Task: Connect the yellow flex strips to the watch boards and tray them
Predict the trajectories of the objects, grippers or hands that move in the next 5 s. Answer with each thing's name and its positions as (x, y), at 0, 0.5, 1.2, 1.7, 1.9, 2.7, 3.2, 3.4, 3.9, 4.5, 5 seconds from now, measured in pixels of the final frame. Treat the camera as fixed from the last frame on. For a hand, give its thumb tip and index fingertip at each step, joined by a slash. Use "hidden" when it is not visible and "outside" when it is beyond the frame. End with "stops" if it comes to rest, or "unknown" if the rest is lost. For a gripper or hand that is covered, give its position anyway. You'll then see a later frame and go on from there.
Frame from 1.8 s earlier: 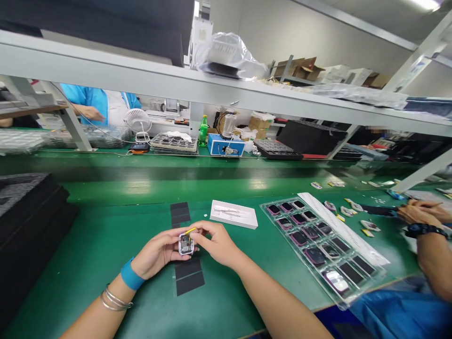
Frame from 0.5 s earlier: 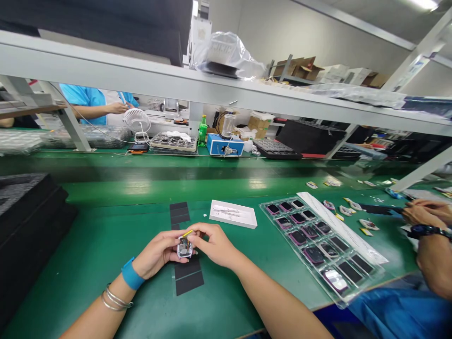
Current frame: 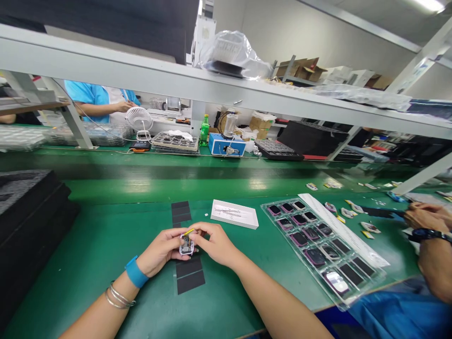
pink watch body with yellow strip: (186, 245) (186, 246) (176, 241) (176, 243) (176, 243) (177, 243) (176, 244) (179, 245) stops
small black adhesive pad: hidden hidden hidden hidden hidden hidden (191, 234) (186, 242) hidden hidden hidden
left hand: (189, 239)/(196, 230) (194, 242)/(197, 232) (183, 234)/(185, 229) (184, 236)/(185, 231) (184, 236)/(186, 231) (183, 235)/(186, 230) (184, 236)/(186, 231) (186, 237)/(188, 234) (190, 241)/(193, 235) stops
right hand: (192, 235)/(185, 236) (190, 235)/(184, 234) (189, 253)/(187, 253) (189, 249)/(188, 253) (190, 249)/(188, 252) (188, 249)/(189, 251) (196, 231)/(196, 234) (189, 244)/(191, 244) (186, 250)/(187, 240) (186, 250)/(188, 241) (189, 250)/(186, 246)

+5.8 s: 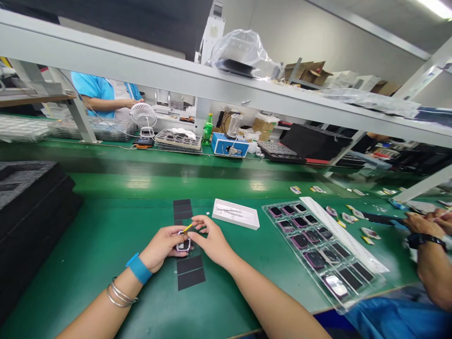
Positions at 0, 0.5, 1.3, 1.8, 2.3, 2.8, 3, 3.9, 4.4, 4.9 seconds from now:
pink watch body with yellow strip: (184, 242) (184, 241) (184, 231) (186, 233) (189, 235) (189, 239) stops
left hand: (193, 237)/(194, 231) (194, 238)/(195, 230) (186, 230)/(190, 221) (191, 232)/(192, 221) (194, 235)/(198, 226) (196, 240)/(200, 233) stops
right hand: (190, 235)/(191, 222) (193, 229)/(192, 230) (187, 236)/(181, 235) (189, 240)/(187, 220) (186, 247)/(187, 219) (183, 253)/(179, 230) stops

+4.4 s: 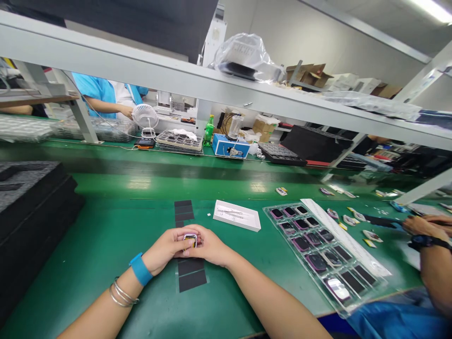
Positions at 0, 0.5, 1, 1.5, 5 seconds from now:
pink watch body with yellow strip: (191, 241) (190, 241) (189, 242) (179, 225) hidden
white watch body with yellow strip: hidden hidden hidden outside (179, 226)
left hand: (198, 240)/(202, 234) (197, 240)/(201, 234) (195, 236)/(200, 232) (181, 221)/(185, 212) unknown
right hand: (183, 257)/(180, 232) (184, 256)/(181, 232) (183, 257)/(182, 229) (186, 243)/(188, 223) (183, 238)/(185, 232)

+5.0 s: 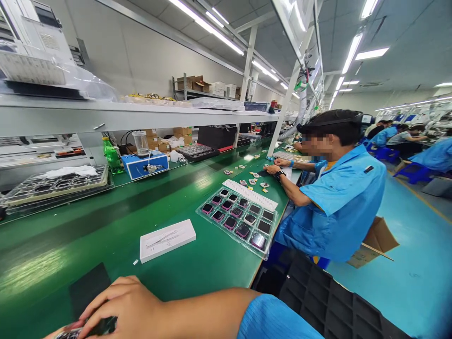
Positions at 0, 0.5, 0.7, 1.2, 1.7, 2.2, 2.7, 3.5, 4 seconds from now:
white watch body with yellow strip: (69, 334) (67, 338) (69, 337) outside outside outside outside outside outside
right hand: outside/(79, 337) outside outside outside outside outside outside (163, 238)/(156, 241) outside

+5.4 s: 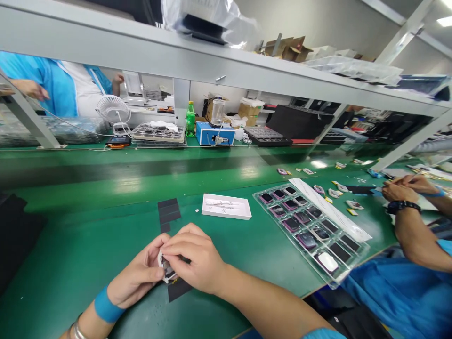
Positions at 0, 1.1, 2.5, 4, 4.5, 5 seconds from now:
white watch body with yellow strip: (167, 265) (162, 257) (162, 254) (150, 243) (161, 254) (166, 250)
left hand: (164, 271)/(170, 253) (155, 268)/(166, 244) (159, 264)/(166, 243) (150, 252)/(154, 231) (163, 261)/(168, 241) (174, 254)/(180, 234)
right hand: (168, 251)/(162, 261) (175, 244)/(169, 245) (175, 250)/(169, 246) (176, 245)/(175, 237) (174, 247)/(171, 241) (172, 245)/(169, 243)

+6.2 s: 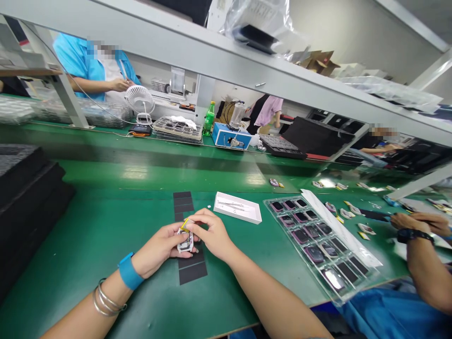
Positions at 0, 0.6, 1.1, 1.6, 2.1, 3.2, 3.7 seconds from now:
white watch body with yellow strip: (185, 241) (177, 233) (170, 226) (172, 231) (171, 233) (178, 244) (176, 240)
small black adhesive pad: hidden hidden (182, 248) (182, 248) hidden (182, 238) hidden
left hand: (193, 233)/(197, 230) (185, 224)/(188, 216) (175, 217)/(177, 212) (180, 223)/(182, 219) (180, 224)/(182, 219) (191, 232)/(193, 231) (190, 231)/(192, 228)
right hand: (187, 226)/(184, 223) (185, 240)/(182, 238) (190, 237)/(188, 237) (185, 242)/(185, 244) (187, 243)/(188, 247) (184, 242)/(189, 236) (185, 239)/(186, 230)

